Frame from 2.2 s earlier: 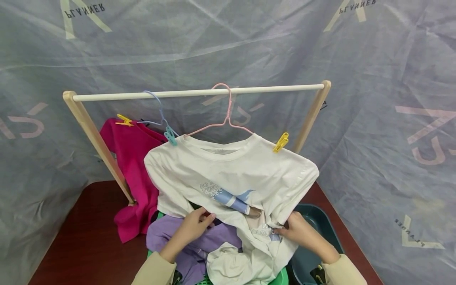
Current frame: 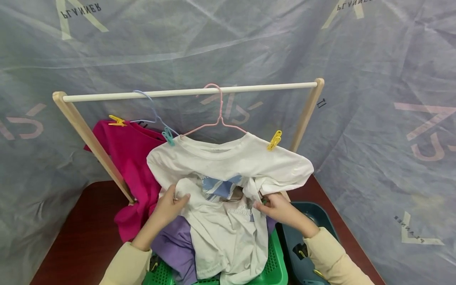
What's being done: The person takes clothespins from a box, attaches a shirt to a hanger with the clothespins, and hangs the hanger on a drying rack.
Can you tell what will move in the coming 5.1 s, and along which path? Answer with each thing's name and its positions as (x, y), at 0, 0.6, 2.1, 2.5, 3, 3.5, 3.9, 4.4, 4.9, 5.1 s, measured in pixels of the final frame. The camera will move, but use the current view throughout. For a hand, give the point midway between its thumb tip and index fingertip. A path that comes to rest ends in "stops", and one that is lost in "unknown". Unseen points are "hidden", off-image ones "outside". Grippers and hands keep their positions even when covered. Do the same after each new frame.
white printed T-shirt: (224, 194) (225, 195) (219, 184) (217, 175) (215, 174) (215, 173) (214, 173) (213, 171) (216, 166) (216, 165)
left hand: (185, 192) (202, 228) (179, 171) (173, 151) (174, 163) (202, 207) (211, 227) (196, 214) (148, 176) (143, 162)
right hand: (255, 201) (253, 214) (231, 186) (221, 178) (215, 181) (213, 183) (213, 183) (216, 183) (222, 183) (224, 182)

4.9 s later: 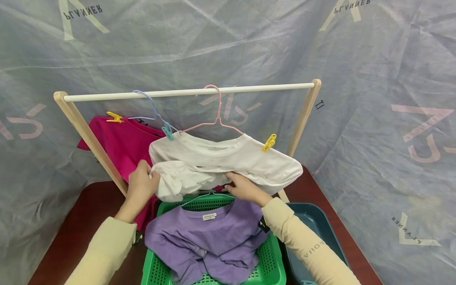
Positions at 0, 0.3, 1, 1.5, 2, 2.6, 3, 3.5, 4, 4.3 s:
left hand: (151, 174) (146, 160) (153, 189) (148, 213) (160, 216) (159, 221) (160, 223) (165, 224) (164, 228) (164, 230)
right hand: (222, 181) (225, 180) (234, 189) (246, 198) (249, 203) (238, 200) (225, 196) (222, 183) (215, 179) (216, 170)

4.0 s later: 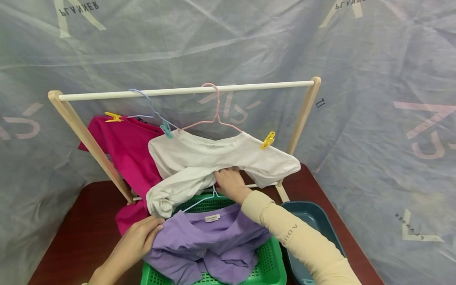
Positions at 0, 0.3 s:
right hand: (215, 178) (215, 169)

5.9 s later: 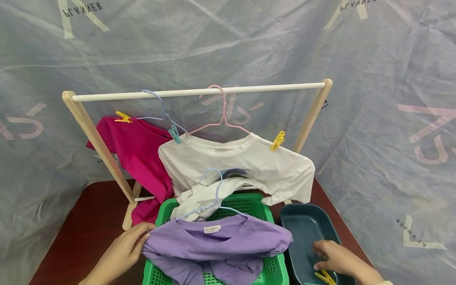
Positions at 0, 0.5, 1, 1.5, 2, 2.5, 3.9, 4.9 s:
light blue wire hanger: (217, 206) (218, 206) (217, 206) (217, 206) (217, 206) (218, 205) (218, 205) (220, 188)
yellow clothespin: (326, 277) (327, 278) (322, 271) (321, 266) (319, 248) (304, 229) (244, 202) (192, 209)
right hand: (315, 264) (316, 276) (318, 274) (317, 268) (314, 249) (303, 229) (243, 203) (191, 210)

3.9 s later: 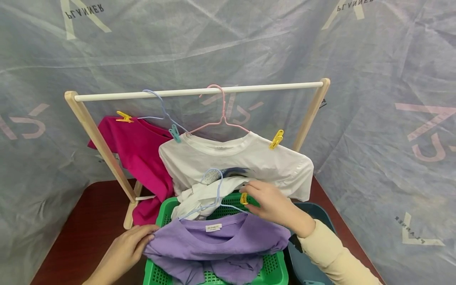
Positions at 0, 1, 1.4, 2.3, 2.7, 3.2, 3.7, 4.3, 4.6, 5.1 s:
light blue wire hanger: (218, 203) (220, 186) (220, 203) (219, 203) (220, 203) (220, 203) (220, 204) (220, 193) (218, 174) (220, 204)
yellow clothespin: (244, 199) (193, 207) (177, 213) (169, 220) stops
right hand: (243, 200) (191, 208) (176, 213) (167, 219) (167, 219) (168, 218) (166, 221) (179, 209) (197, 201) (234, 192)

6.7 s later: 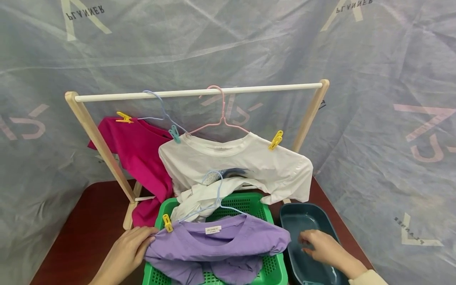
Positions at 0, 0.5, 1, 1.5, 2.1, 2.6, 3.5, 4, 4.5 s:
teal clothespin: (308, 283) (308, 283) (307, 277) (306, 274) (307, 260) (304, 240) (290, 215) (280, 205) (271, 207)
right hand: (301, 249) (306, 273) (310, 279) (309, 276) (305, 256) (301, 239) (288, 211) (277, 203) (268, 209)

